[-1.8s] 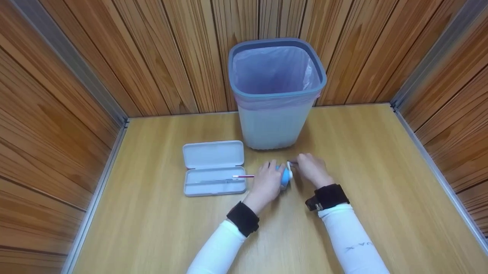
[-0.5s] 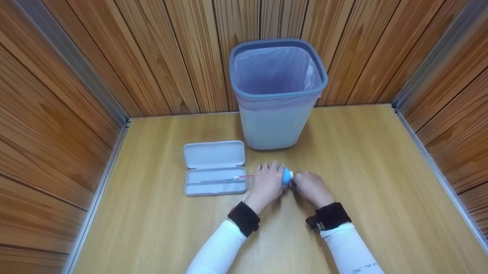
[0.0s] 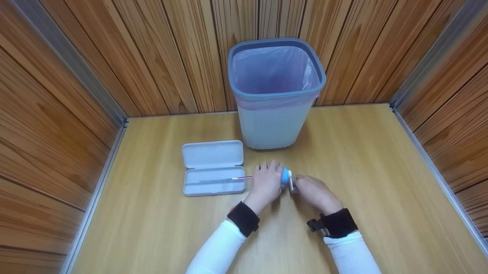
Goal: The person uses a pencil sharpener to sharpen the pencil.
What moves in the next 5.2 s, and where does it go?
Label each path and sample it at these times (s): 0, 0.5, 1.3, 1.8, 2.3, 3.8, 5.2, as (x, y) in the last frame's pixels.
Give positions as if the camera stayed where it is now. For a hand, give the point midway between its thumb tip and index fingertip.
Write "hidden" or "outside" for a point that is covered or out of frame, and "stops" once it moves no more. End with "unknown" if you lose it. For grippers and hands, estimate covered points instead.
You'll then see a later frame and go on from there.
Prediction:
right hand: (300, 189) (299, 182) (296, 164) (294, 162) (293, 171) (299, 181) (294, 164)

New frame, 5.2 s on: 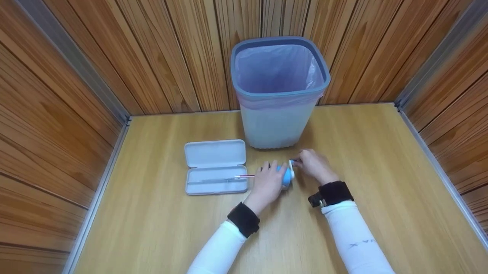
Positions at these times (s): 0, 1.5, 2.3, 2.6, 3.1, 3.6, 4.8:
blue hand-crank pencil sharpener: (284, 176) (284, 176) (276, 175) (274, 175) stops
left hand: (289, 175) (289, 173) (266, 174) (266, 174) (268, 173) (267, 174) (262, 175)
right hand: (297, 164) (298, 175) (270, 174) stops

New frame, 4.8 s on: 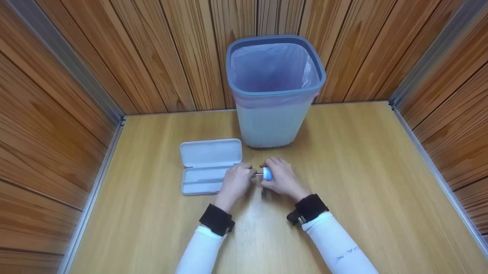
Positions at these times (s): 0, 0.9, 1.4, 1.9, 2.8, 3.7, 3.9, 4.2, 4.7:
red pencil: (255, 174) (253, 175) (249, 175) (210, 173) (215, 175) (212, 178) stops
left hand: (259, 174) (255, 177) (245, 177) (214, 175) (218, 175) (250, 172) (261, 173) (273, 174) (274, 174)
right hand: (266, 175) (265, 175) (266, 174) (265, 174) (265, 174) (267, 170) (274, 169) (282, 173) (281, 174)

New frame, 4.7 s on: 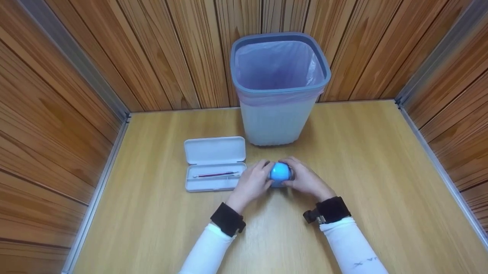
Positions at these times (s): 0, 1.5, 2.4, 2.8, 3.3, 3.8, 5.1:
left hand: (278, 172) (276, 177) (276, 178) (276, 178) (276, 179) stops

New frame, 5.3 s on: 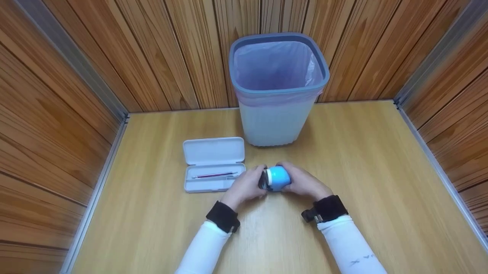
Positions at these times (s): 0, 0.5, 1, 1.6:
translucent gray shavings drawer: (264, 180) (259, 178) (254, 149) hidden
left hand: (270, 180) (260, 176) (251, 150) unknown

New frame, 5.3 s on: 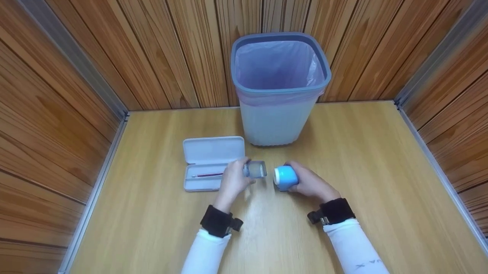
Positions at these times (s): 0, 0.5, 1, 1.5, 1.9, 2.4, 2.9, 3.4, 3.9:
translucent gray shavings drawer: (255, 170) (264, 181) (268, 182) (268, 181) (271, 181) (273, 180) (275, 181) hidden hidden
left hand: (256, 170) (263, 182) (267, 184) (269, 182) (279, 184) (280, 182) (282, 179) (283, 174) unknown

